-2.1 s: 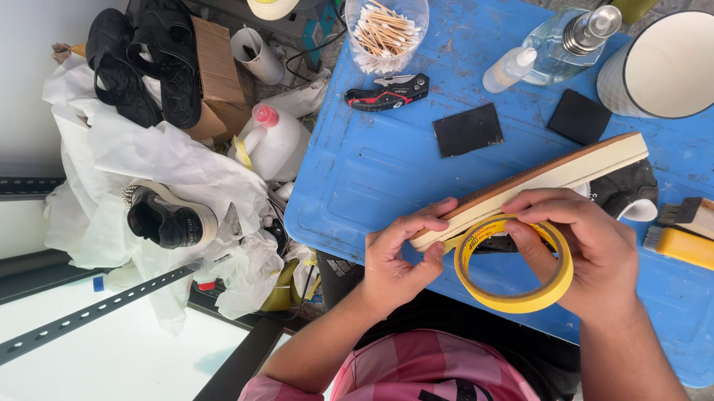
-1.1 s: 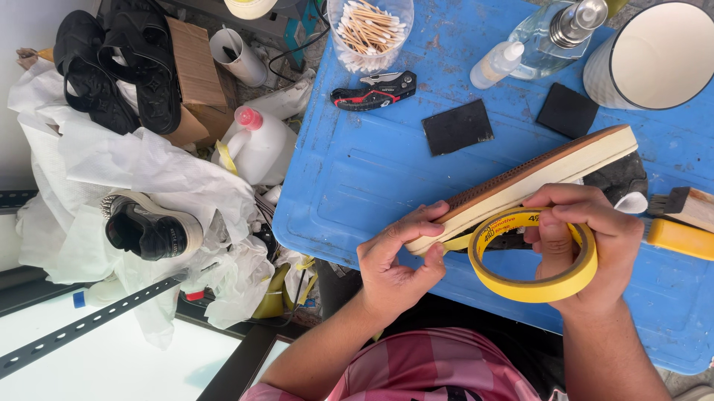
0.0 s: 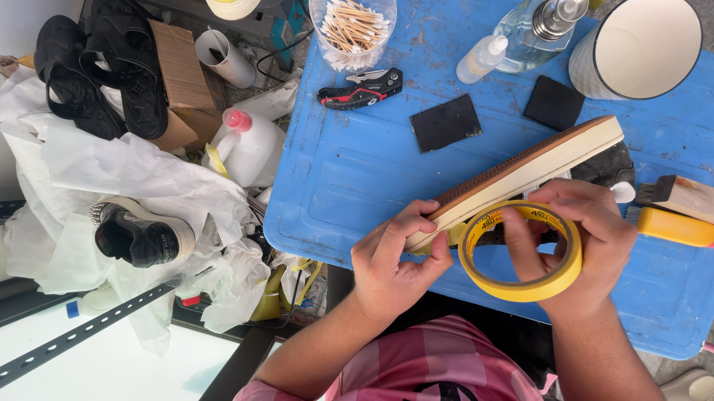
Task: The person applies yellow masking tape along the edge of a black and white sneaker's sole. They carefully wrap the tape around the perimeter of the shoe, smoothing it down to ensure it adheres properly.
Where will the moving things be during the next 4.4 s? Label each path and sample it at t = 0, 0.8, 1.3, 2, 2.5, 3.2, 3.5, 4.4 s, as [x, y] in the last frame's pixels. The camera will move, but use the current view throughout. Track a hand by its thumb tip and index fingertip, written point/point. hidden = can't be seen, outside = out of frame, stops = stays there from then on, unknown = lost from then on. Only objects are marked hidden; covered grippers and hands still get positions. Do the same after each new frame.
black and white sneaker with brown sole: [513, 187] [525, 187] [533, 186] [543, 185] [545, 188] [545, 188] [548, 185] [551, 191]
yellow masking tape roll: [520, 251] [514, 264] [544, 252] [544, 262] [559, 260] [546, 264] [542, 264] [587, 258]
left hand: [447, 231]/[426, 224] [459, 229]/[452, 198] [452, 234]/[450, 202] [461, 234]/[454, 209] [465, 236]/[456, 213] [472, 233]/[452, 214] [479, 232]/[460, 210] [485, 238]/[473, 207]
right hand: [508, 216]/[569, 206] [495, 228]/[521, 213] [542, 213]/[572, 197] [533, 217]/[569, 209] [560, 215]/[587, 212] [534, 221]/[577, 204] [535, 226]/[577, 209] [582, 221]/[628, 212]

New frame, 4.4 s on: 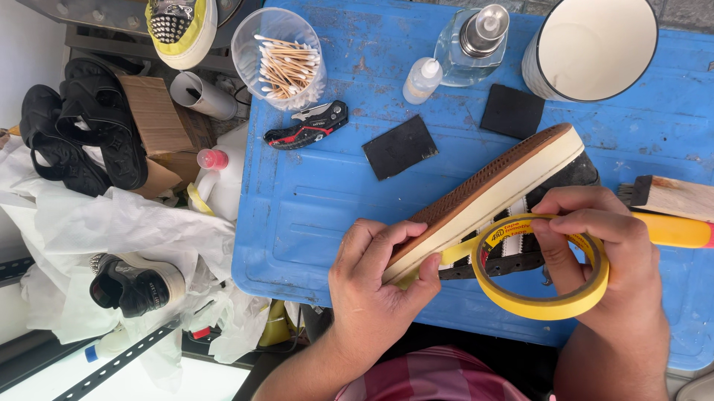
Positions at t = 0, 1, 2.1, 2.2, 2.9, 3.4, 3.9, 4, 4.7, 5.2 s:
black and white sneaker with brown sole: [491, 203] [497, 201] [502, 200] [501, 199] [505, 204] [509, 202] stops
yellow masking tape roll: [540, 266] [532, 261] [542, 257] [544, 258] [545, 255] [542, 272] [559, 260] [564, 253] [561, 250] [567, 250]
left hand: [434, 257]/[416, 229] [448, 250]/[422, 228] [454, 254]/[445, 217] [455, 255]/[442, 218] [458, 252]/[444, 220] [463, 249]/[444, 225] [460, 253]/[441, 229] stops
right hand: [534, 226]/[572, 217] [532, 222]/[578, 214] [542, 227]/[561, 213] [544, 226]/[559, 214] [549, 221]/[563, 212] [522, 234]/[540, 212] [560, 225]/[598, 216] [560, 220]/[598, 209] [566, 213]/[585, 209] [581, 216]/[586, 225]

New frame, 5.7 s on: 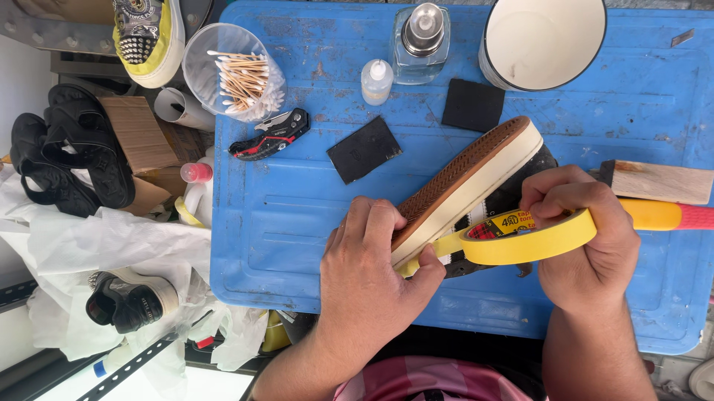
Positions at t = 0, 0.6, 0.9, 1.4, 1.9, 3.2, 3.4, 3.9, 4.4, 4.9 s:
black and white sneaker with brown sole: [466, 198] [465, 198] [462, 199] [455, 204] [458, 200] [463, 215] [462, 213] [455, 225] stops
yellow masking tape roll: [528, 236] [518, 235] [520, 235] [520, 233] [518, 230] [540, 268] [537, 265] [543, 284] [551, 277] [552, 273]
left hand: [426, 250]/[396, 230] [430, 244]/[399, 231] [408, 240]/[395, 226] [386, 240]/[392, 219] [426, 243]/[410, 196] [446, 264]/[433, 224] [441, 250]/[428, 206] [442, 262]/[438, 225] [453, 261]/[444, 225] [453, 261]/[444, 228]
right hand: [540, 204]/[546, 210] [536, 199]/[540, 206] [536, 196]/[539, 205] [536, 198]/[541, 203] [527, 197]/[532, 197] [526, 224]/[544, 203] [519, 222]/[544, 209] [535, 241]/[549, 235] [555, 242]/[558, 237] [566, 241]/[563, 236]

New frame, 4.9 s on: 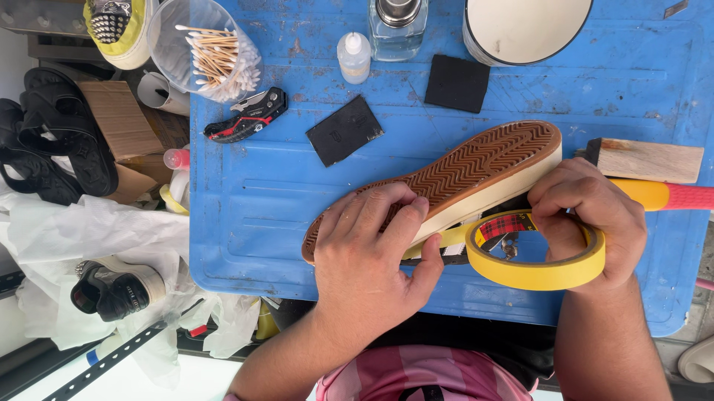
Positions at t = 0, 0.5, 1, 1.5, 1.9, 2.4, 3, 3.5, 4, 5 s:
yellow masking tape roll: [535, 250] [535, 236] [533, 235] [517, 257] [538, 258] [553, 244] [555, 240] [550, 236] [549, 248] [559, 239]
left hand: [431, 238]/[421, 204] [431, 227]/[417, 193] [426, 226]/[415, 191] [448, 216]/[422, 189] [459, 228]/[426, 202] [453, 225]/[427, 205] [439, 231]/[424, 195] [450, 215]/[436, 176] [472, 233]/[444, 176] [470, 220]/[442, 188]
right hand: [552, 216]/[549, 211] [553, 202]/[547, 201] [554, 204]/[544, 202] [492, 228]/[537, 201] [530, 218]/[565, 209] [548, 207]/[587, 204] [544, 207]/[582, 204] [529, 203]/[557, 201] [544, 200]/[553, 186] [553, 194]/[566, 184]

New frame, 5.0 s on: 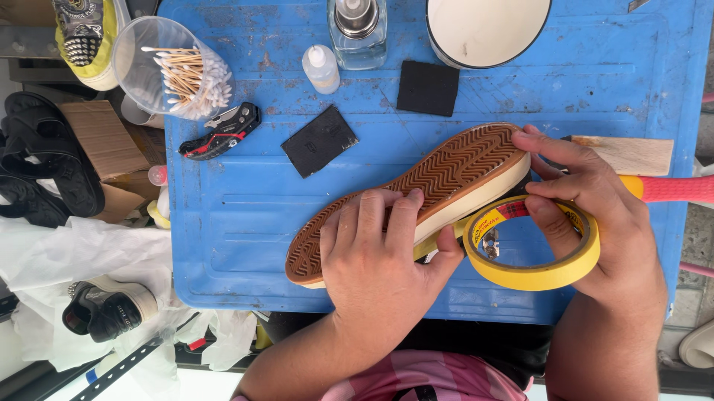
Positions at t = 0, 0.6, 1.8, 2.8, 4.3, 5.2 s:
yellow masking tape roll: [531, 243] [542, 238] [545, 239] [532, 241] [571, 207] [570, 198]
left hand: [445, 227]/[414, 196] [428, 233]/[416, 186] [452, 216]/[437, 178] [460, 212]/[434, 180] [464, 212]/[433, 178] [443, 217]/[442, 165]
right hand: [523, 198]/[535, 188] [531, 190]/[538, 184] [521, 199]/[561, 197] [506, 211]/[541, 192] [546, 173]/[592, 176] [549, 169]/[597, 179]

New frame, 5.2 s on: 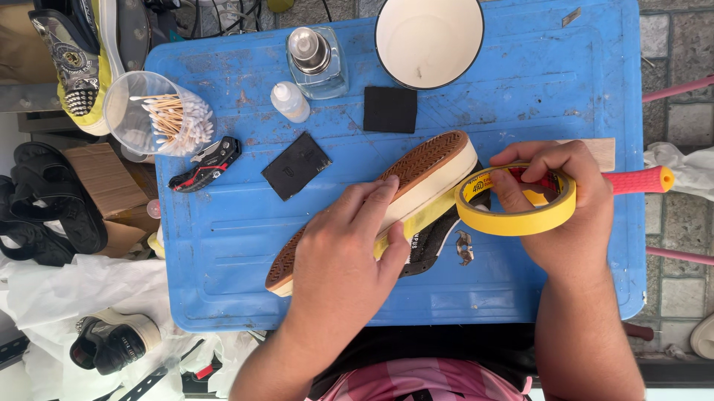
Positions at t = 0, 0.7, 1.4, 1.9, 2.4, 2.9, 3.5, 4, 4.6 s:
black and white sneaker with brown sole: [382, 217] [381, 221] [386, 219] [379, 227] stops
yellow masking tape roll: [515, 199] [519, 202] [534, 190] [529, 199] [526, 199] [529, 199] [521, 188] stops
left hand: [397, 226]/[391, 180] [437, 204]/[423, 164] [444, 210]/[430, 171] [429, 219]/[425, 175] [452, 209]/[425, 181] [449, 210]/[423, 182] [457, 193]/[426, 192] [435, 199]/[437, 148] [460, 194]/[435, 165]
right hand: [495, 175]/[535, 180] [508, 170]/[551, 194] [529, 164]/[566, 186] [519, 174]/[554, 186] [529, 182]/[547, 184] [521, 173]/[555, 187] [511, 167]/[548, 176] [517, 172]/[547, 174] [518, 169]/[546, 165]

